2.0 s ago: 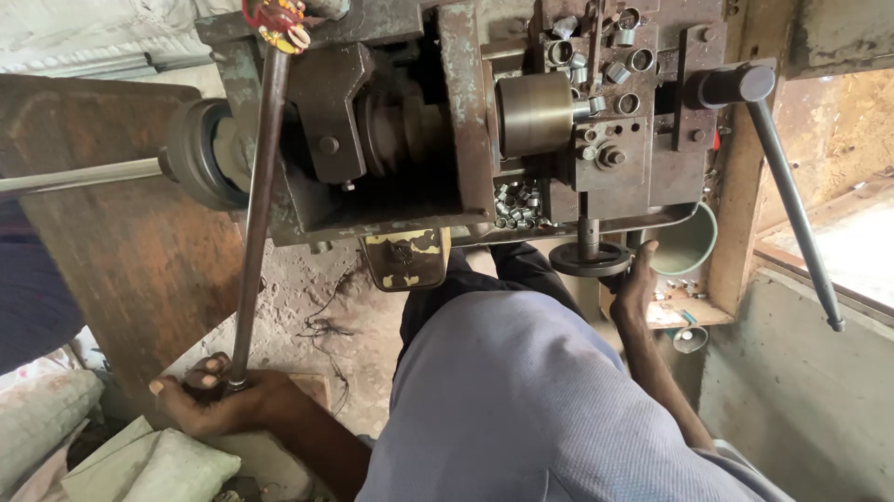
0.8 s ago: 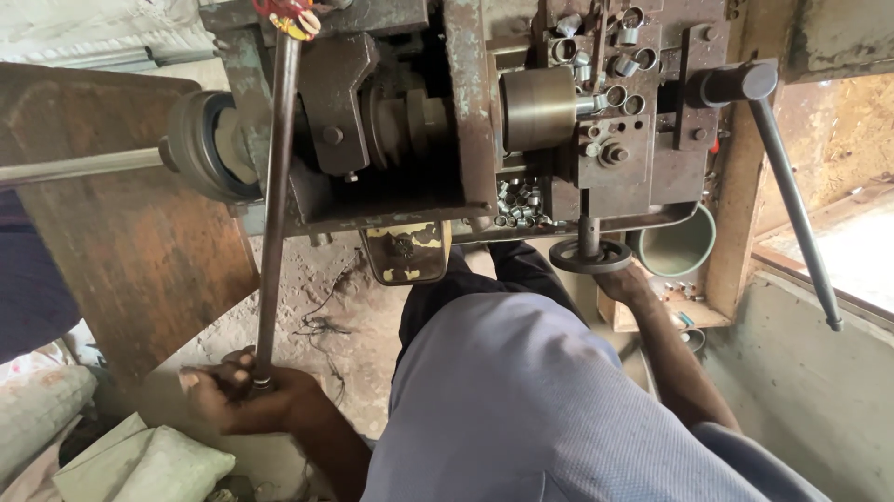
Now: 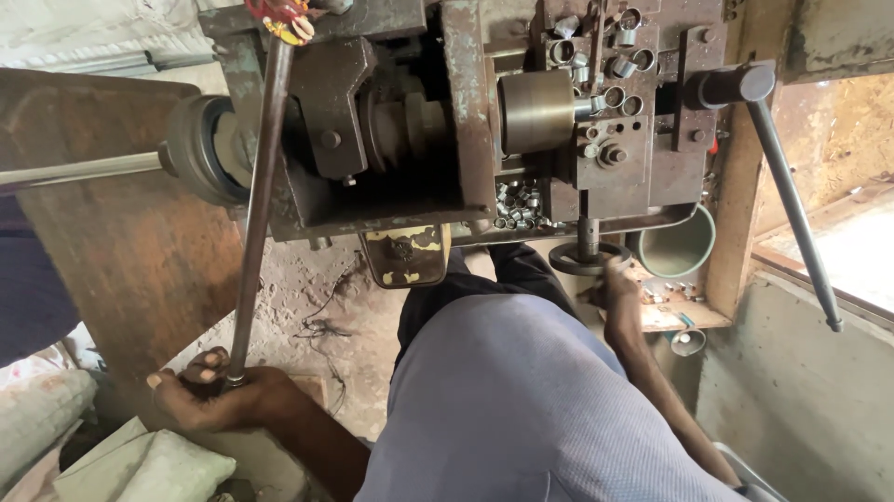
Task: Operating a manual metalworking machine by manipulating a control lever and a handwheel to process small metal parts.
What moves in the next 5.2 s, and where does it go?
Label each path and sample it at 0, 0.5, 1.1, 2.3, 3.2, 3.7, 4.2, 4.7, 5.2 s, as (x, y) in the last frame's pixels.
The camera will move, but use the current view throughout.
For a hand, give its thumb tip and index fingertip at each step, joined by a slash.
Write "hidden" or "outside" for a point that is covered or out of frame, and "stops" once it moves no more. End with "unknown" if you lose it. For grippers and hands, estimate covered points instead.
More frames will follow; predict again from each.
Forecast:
left hand: (195, 358)/(162, 383) (195, 362)/(162, 375) (207, 368)/(168, 376) (204, 363)/(164, 388) (205, 365)/(178, 372) (162, 385)/(193, 377) (155, 383)/(183, 376) (168, 391)/(174, 374) (197, 364)/(162, 383)
right hand: (615, 261)/(593, 281) (655, 248)/(611, 264) (598, 253)/(588, 253) (584, 273)/(582, 271) (621, 255)/(594, 276) (602, 290)/(585, 297) (561, 275)/(560, 271) (566, 281)/(555, 284) (657, 247)/(613, 254)

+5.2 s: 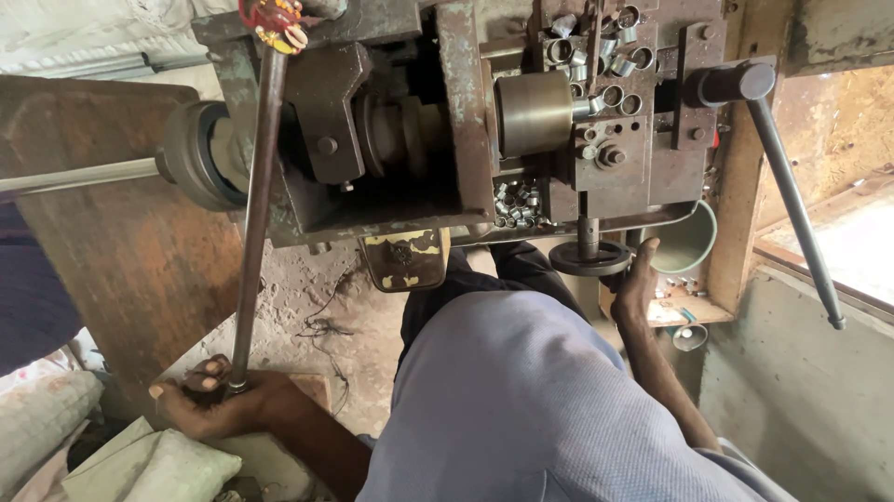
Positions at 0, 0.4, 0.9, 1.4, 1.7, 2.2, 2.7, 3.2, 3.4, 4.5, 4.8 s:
left hand: (197, 371)/(161, 392) (204, 366)/(166, 391) (162, 395)/(187, 385) (199, 369)/(161, 391) (197, 369)/(165, 384) (198, 368)/(167, 383) (161, 399)/(186, 383) (189, 375)/(160, 379) (173, 389)/(180, 389) (197, 383)/(162, 390) (160, 393)/(183, 380)
right hand: (657, 245)/(613, 252) (656, 242)/(608, 257) (623, 267)/(605, 275) (550, 265)/(553, 260) (603, 268)/(596, 261) (646, 244)/(605, 250) (656, 241)/(611, 262) (567, 260)/(563, 255) (591, 284)/(578, 287) (608, 257)/(581, 274) (656, 242)/(612, 254)

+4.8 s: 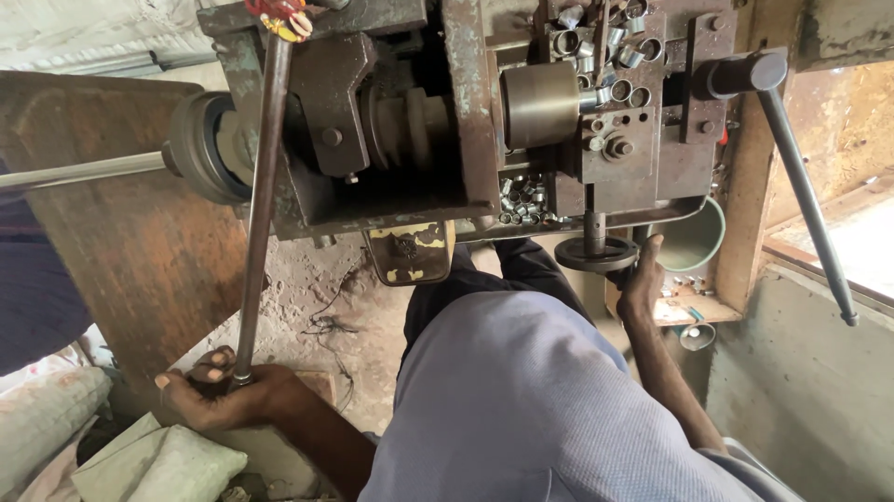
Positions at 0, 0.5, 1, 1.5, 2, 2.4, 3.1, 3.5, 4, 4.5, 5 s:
left hand: (166, 388)/(189, 375) (204, 366)/(171, 380) (205, 366)/(177, 372) (216, 367)/(177, 384) (206, 371)/(176, 377) (207, 367)/(178, 381) (165, 391)/(202, 384) (183, 389)/(181, 370) (202, 365)/(171, 381) (196, 381)/(176, 373) (177, 387)/(186, 368)
right hand: (661, 240)/(616, 253) (649, 245)/(610, 259) (618, 282)/(610, 296) (568, 265)/(555, 262) (566, 276)/(565, 278) (664, 245)/(618, 258) (581, 260)/(580, 260) (610, 279)/(597, 285) (557, 274)/(553, 255) (561, 276)/(562, 291) (661, 241)/(615, 256)

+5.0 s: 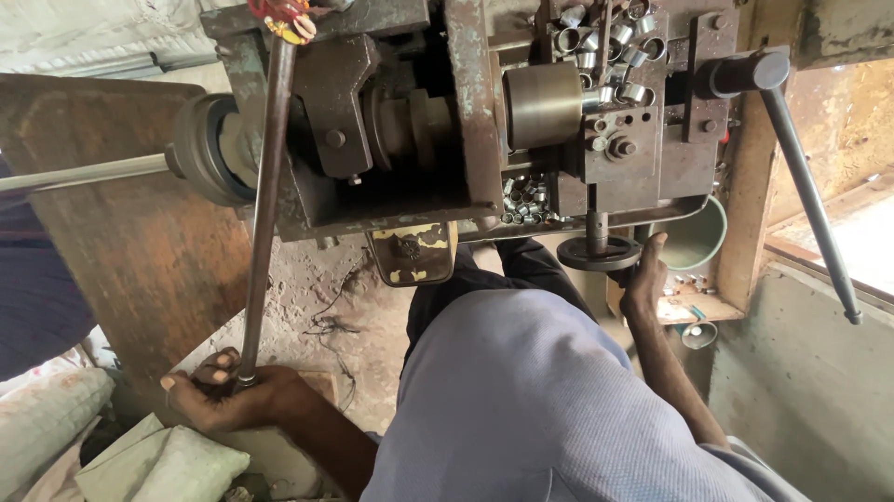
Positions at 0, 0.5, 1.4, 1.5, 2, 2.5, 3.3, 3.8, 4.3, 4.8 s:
left hand: (179, 386)/(188, 367) (173, 389)/(201, 374) (166, 388)/(193, 383) (198, 381)/(179, 372) (208, 365)/(175, 377) (193, 385)/(187, 370) (208, 362)/(174, 376) (232, 358)/(195, 381) (211, 361)/(170, 376) (166, 393)/(185, 376)
right hand: (665, 237)/(618, 253) (611, 250)/(593, 270) (564, 259)/(555, 252) (560, 271)/(557, 268) (594, 264)/(589, 276) (662, 238)/(618, 253) (612, 255)/(600, 256) (581, 258)/(563, 249) (572, 266)/(577, 260) (661, 241)/(616, 247)

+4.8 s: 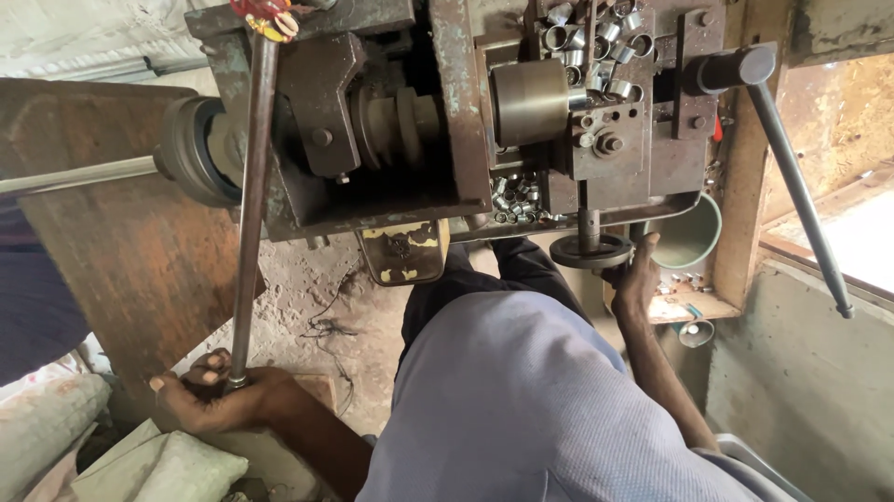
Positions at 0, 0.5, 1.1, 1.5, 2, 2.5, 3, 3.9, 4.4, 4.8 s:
left hand: (161, 392)/(180, 374) (183, 385)/(169, 372) (204, 361)/(172, 371) (216, 364)/(184, 385) (165, 389)/(169, 368) (192, 373)/(169, 370) (168, 390)/(169, 368) (232, 358)/(199, 381) (160, 388)/(174, 370) (198, 380)/(161, 385)
right hand: (658, 238)/(613, 245) (658, 231)/(611, 252) (613, 283)/(590, 284) (574, 259)/(564, 249) (563, 267)/(566, 264) (655, 239)/(609, 243) (655, 236)/(606, 254) (582, 255)/(567, 246) (592, 255)/(586, 246) (638, 243)/(603, 247)

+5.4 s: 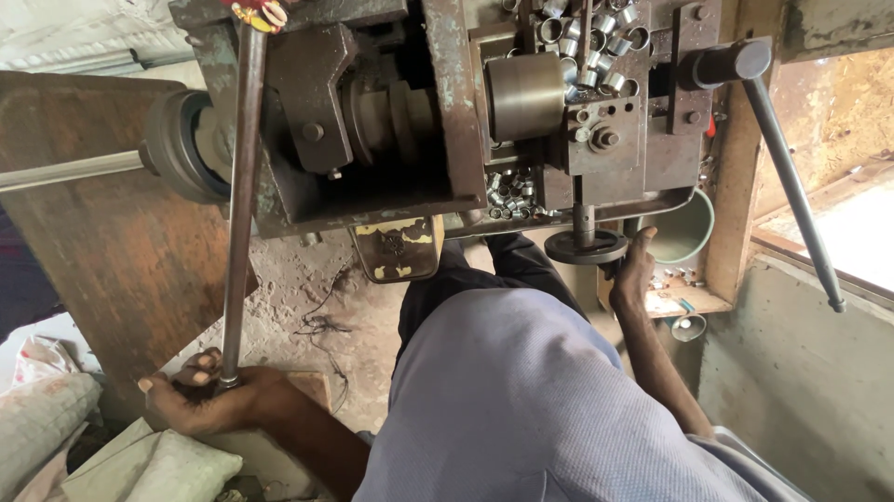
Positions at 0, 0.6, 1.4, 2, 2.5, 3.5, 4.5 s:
left hand: (189, 366)/(157, 383) (165, 392)/(157, 374) (192, 363)/(155, 376) (190, 363)/(156, 383) (187, 367)/(152, 386) (214, 362)/(186, 383) (196, 362)/(152, 387)
right hand: (654, 231)/(605, 247) (612, 251)/(598, 252) (605, 249)/(599, 246) (647, 234)/(605, 243) (646, 231)/(602, 251) (574, 253)/(570, 247) (647, 238)/(605, 240)

